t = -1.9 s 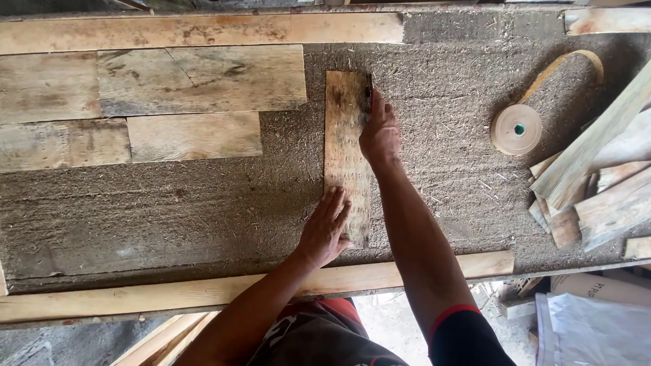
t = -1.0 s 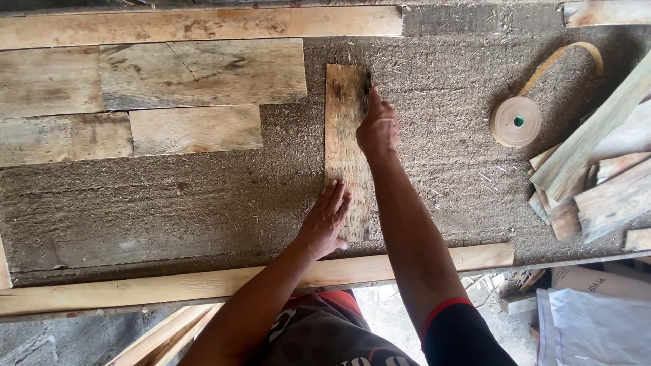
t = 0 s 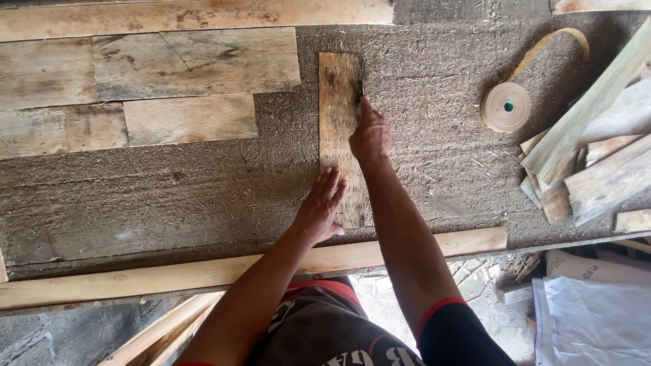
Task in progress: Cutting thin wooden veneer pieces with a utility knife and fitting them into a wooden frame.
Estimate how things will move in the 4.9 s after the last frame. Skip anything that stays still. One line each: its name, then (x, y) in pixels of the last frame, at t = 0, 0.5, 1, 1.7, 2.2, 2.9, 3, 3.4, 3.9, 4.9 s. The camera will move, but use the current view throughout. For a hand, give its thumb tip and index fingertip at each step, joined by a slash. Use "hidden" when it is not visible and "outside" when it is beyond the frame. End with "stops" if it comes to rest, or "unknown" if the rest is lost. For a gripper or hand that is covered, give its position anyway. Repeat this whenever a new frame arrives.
red utility knife: (363, 98) (362, 106) (361, 112) (361, 129) (360, 142) (360, 165) (359, 167) (358, 183) (357, 199) (360, 228)
right hand: (370, 134)/(368, 96) (373, 138)/(367, 105) (372, 147)/(367, 112) (368, 166)/(367, 130) (370, 181)/(367, 143) (369, 201)/(366, 165) (367, 204)/(365, 168) (368, 218)/(364, 182) (365, 236)/(364, 200) (366, 262)/(366, 226)

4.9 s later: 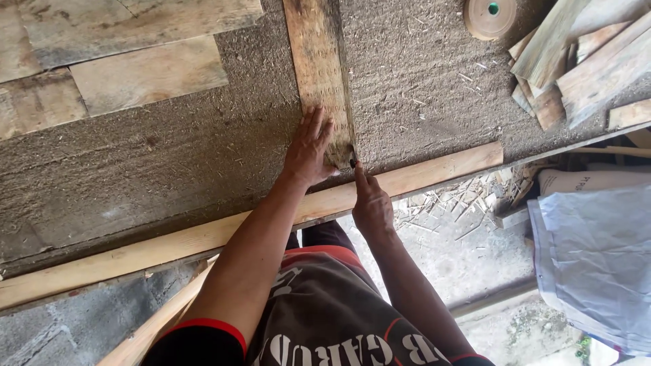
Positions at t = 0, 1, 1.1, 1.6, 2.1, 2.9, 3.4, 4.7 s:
stained rectangular veneer piece: (320, 70) (320, 70) (320, 70) (315, 76) (322, 72) (325, 70) (336, 70) (152, 109)
red utility knife: (355, 164) (381, 176) (392, 148) (383, 111) (470, 80) (449, 87) (452, 99) (426, 95)
thin veneer offcut strip: hidden (347, 74) (347, 74) (364, 61) (446, 31) (440, 25) (447, 25) (423, 21)
left hand: (338, 175)/(329, 115) (336, 176)/(328, 117) (338, 175)/(328, 116) (316, 146)/(299, 127) (310, 140)/(300, 130) (321, 137)/(308, 125) (328, 135)/(326, 135) (230, 150)/(225, 154)
right hand: (368, 197)/(361, 160) (385, 190)/(378, 165) (390, 170)/(382, 153) (370, 134)/(379, 133) (441, 102)/(447, 101) (416, 106)/(449, 95) (423, 113)/(445, 91) (275, 144)/(273, 144)

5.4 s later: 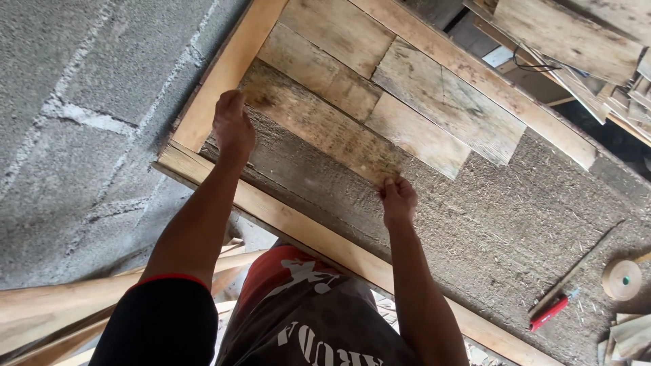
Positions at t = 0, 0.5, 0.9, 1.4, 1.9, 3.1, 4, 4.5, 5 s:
stained rectangular veneer piece: (321, 125) (326, 118) (325, 114) stops
left hand: (243, 108)/(244, 95) (255, 92)/(247, 73) (256, 92)/(248, 75) (263, 95)/(247, 74) (266, 98)/(249, 73) (270, 103)/(252, 83) (272, 94)/(255, 83) (266, 93)/(247, 71) (268, 96)/(248, 72)
right hand: (390, 177)/(386, 178) (388, 166)/(384, 165) (387, 161)/(383, 160) (385, 159)/(395, 160) (382, 163)/(394, 160) (376, 167)/(395, 159) (377, 168)/(397, 157) (378, 168)/(395, 153) (381, 168)/(393, 154)

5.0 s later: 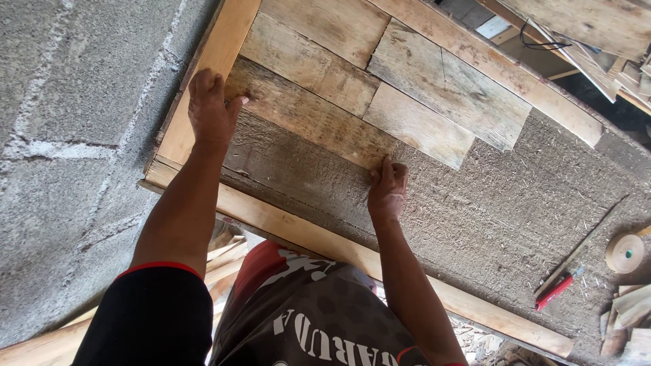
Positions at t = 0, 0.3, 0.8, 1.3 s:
right hand: (374, 171)/(386, 156) (378, 165)/(389, 167) (381, 164)/(388, 174) (381, 164)/(387, 175)

